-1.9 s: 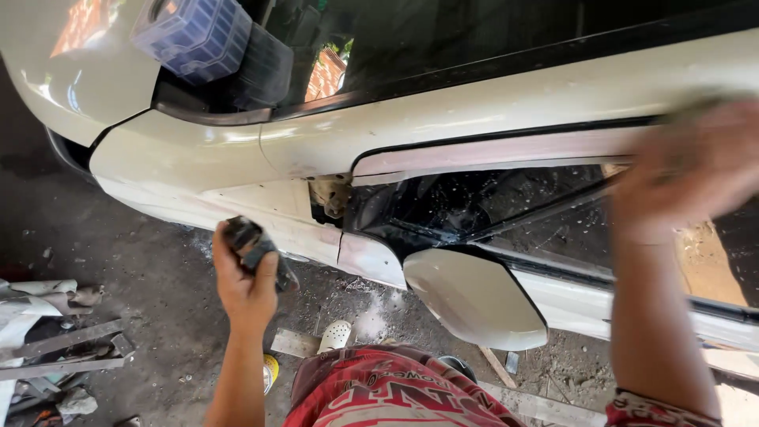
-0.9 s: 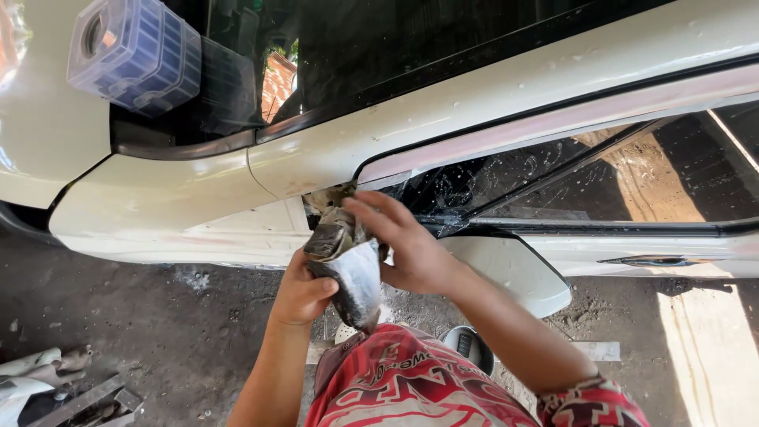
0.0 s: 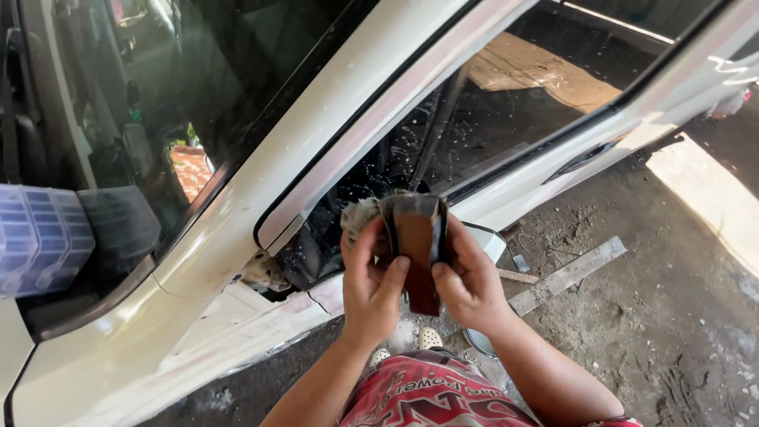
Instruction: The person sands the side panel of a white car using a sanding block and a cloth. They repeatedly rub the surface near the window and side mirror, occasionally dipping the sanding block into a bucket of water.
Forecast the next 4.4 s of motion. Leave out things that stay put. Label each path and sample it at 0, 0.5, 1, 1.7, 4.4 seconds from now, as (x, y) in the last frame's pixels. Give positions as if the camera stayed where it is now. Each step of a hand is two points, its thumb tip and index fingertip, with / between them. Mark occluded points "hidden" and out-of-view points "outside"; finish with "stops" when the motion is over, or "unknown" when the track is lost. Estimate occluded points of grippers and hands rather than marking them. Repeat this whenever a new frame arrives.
sanding block wrapped in sandpaper: (416, 249) (409, 198) (488, 49) (486, 44) (527, 26)
crumpled grey cloth: (359, 218) (370, 194) (407, 137) (421, 47) hidden
left hand: (397, 260)/(381, 221) (423, 228)/(411, 189) (432, 199)/(410, 134) (422, 77)/(416, 48) unknown
right hand: (440, 268)/(434, 212) (410, 234)/(442, 164) (489, 77)/(519, 18) (491, 54)/outside (555, 14)/outside

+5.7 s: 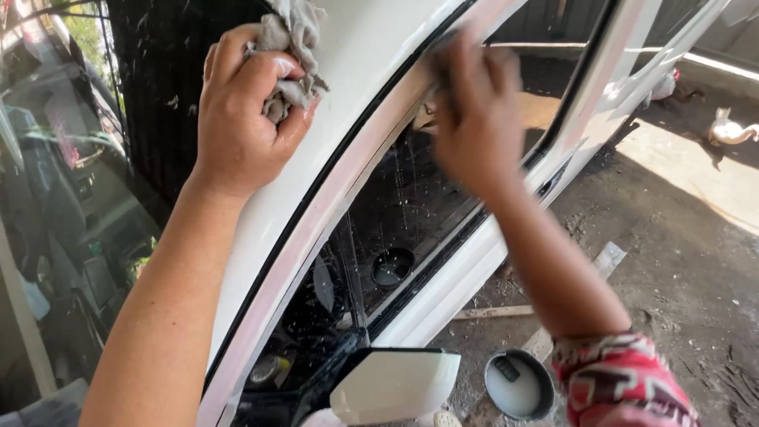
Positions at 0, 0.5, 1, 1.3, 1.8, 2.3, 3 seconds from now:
sanding block wrapped in sandpaper: (446, 71) (360, 171) (456, 70) (402, 113) (444, 79) (377, 136) (442, 59)
crumpled grey cloth: (288, 57) (282, 61) (281, 64) (282, 70) (281, 65) (271, 63) (278, 67)
left hand: (306, 103)/(287, 81) (303, 107)/(283, 88) stops
right hand: (416, 111)/(439, 66) (389, 153)/(372, 119) (429, 103)/(441, 55) (393, 146)/(389, 113) (427, 107)/(439, 55) (402, 133)/(398, 91) (447, 83)/(469, 21)

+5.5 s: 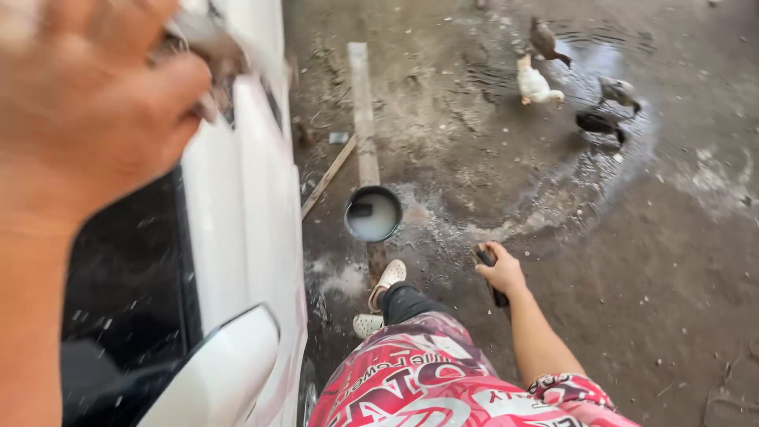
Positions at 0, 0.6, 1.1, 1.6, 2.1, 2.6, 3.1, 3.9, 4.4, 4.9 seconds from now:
sanding block wrapped in sandpaper: (492, 275) (453, 248) (451, 245) (432, 250) (427, 239) (433, 219) (436, 225) (459, 234) (449, 234) (466, 205)
crumpled grey cloth: (211, 59) (274, 115) (323, 214) (345, 207) (361, 169) (344, 183) (330, 194) hidden hidden (312, 159)
left hand: (195, 106)/(182, 78) (260, 125)/(259, 113) (319, 219)/(315, 213) (344, 206)/(341, 195) (368, 175)/(354, 170) (368, 202)/(369, 174) (331, 200)/(324, 198) unknown
right hand: (476, 268)/(490, 243) (446, 243)/(462, 218) (444, 234)/(460, 216) (436, 236)/(439, 220) (429, 221)/(437, 210) (432, 209)/(442, 197) (435, 212)/(445, 202) (460, 220)/(475, 202) (452, 217)/(466, 201) (461, 189)/(471, 170)

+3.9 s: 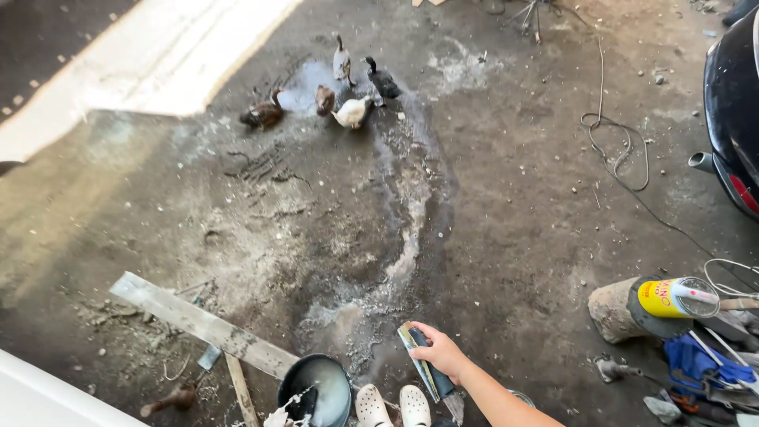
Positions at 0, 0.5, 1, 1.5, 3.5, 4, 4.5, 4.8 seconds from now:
sanding block wrapped in sandpaper: (427, 363) (424, 369) (407, 334) (382, 386) hidden (383, 347) hidden hidden
crumpled grey cloth: hidden hidden outside (329, 357) hidden hidden hidden hidden
right hand: (412, 354)/(409, 325) (408, 356)/(405, 329) (388, 330)/(381, 307) (357, 375)/(349, 365) unknown

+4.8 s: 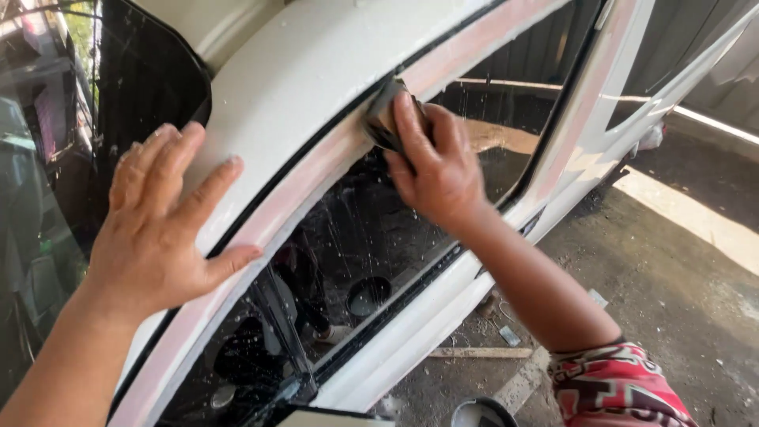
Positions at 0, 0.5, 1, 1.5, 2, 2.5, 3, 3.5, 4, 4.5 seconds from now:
sanding block wrapped in sandpaper: (395, 121) (481, 60) (367, 139) (465, 74) (380, 114) (415, 87) (461, 71) (395, 119) (460, 76) (480, 66)
left hand: (260, 260)/(236, 158) (266, 247)/(246, 165) (263, 256)/(242, 166) (273, 253)/(252, 166) (271, 253)/(253, 163) (271, 252)/(252, 163) (273, 247)/(256, 165) (272, 254)/(258, 173) (270, 255)/(255, 174) (272, 251)/(253, 166)
right hand: (390, 147)/(400, 97) (458, 82)/(486, 31) (366, 168)/(369, 119) (440, 100)/(454, 54) (385, 150)/(394, 90) (422, 111)/(439, 57) (455, 87)/(491, 33) (405, 135)/(420, 76) (460, 98)/(485, 48) (486, 80)/(519, 27)

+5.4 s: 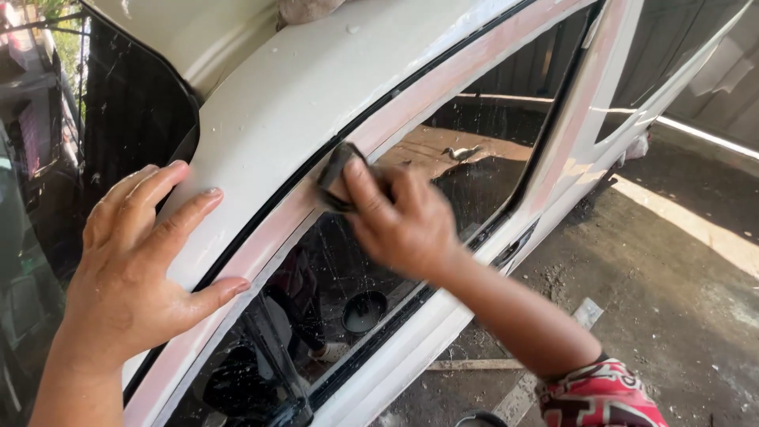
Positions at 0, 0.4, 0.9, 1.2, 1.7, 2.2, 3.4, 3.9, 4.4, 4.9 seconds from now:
sanding block wrapped in sandpaper: (344, 180) (335, 173) (456, 92) (337, 171) (455, 97) (485, 67) (489, 262) (511, 274) (364, 261) outside
left hand: (244, 286)/(217, 199) (248, 285)/(217, 198) (250, 288)/(221, 204) (252, 285)/(222, 201) (255, 287)/(228, 204) (262, 277)/(226, 205) (370, 253)/(356, 164) (479, 194)/(445, 131) (253, 416)/(187, 383) outside
right hand: (356, 203)/(357, 153) (353, 206)/(343, 156) (442, 110)/(471, 56) (361, 188)/(340, 164) (451, 117)/(473, 73) (474, 87)/(517, 34) (479, 247)/(501, 201) (498, 281)/(509, 228) (383, 276)/(367, 248) outside

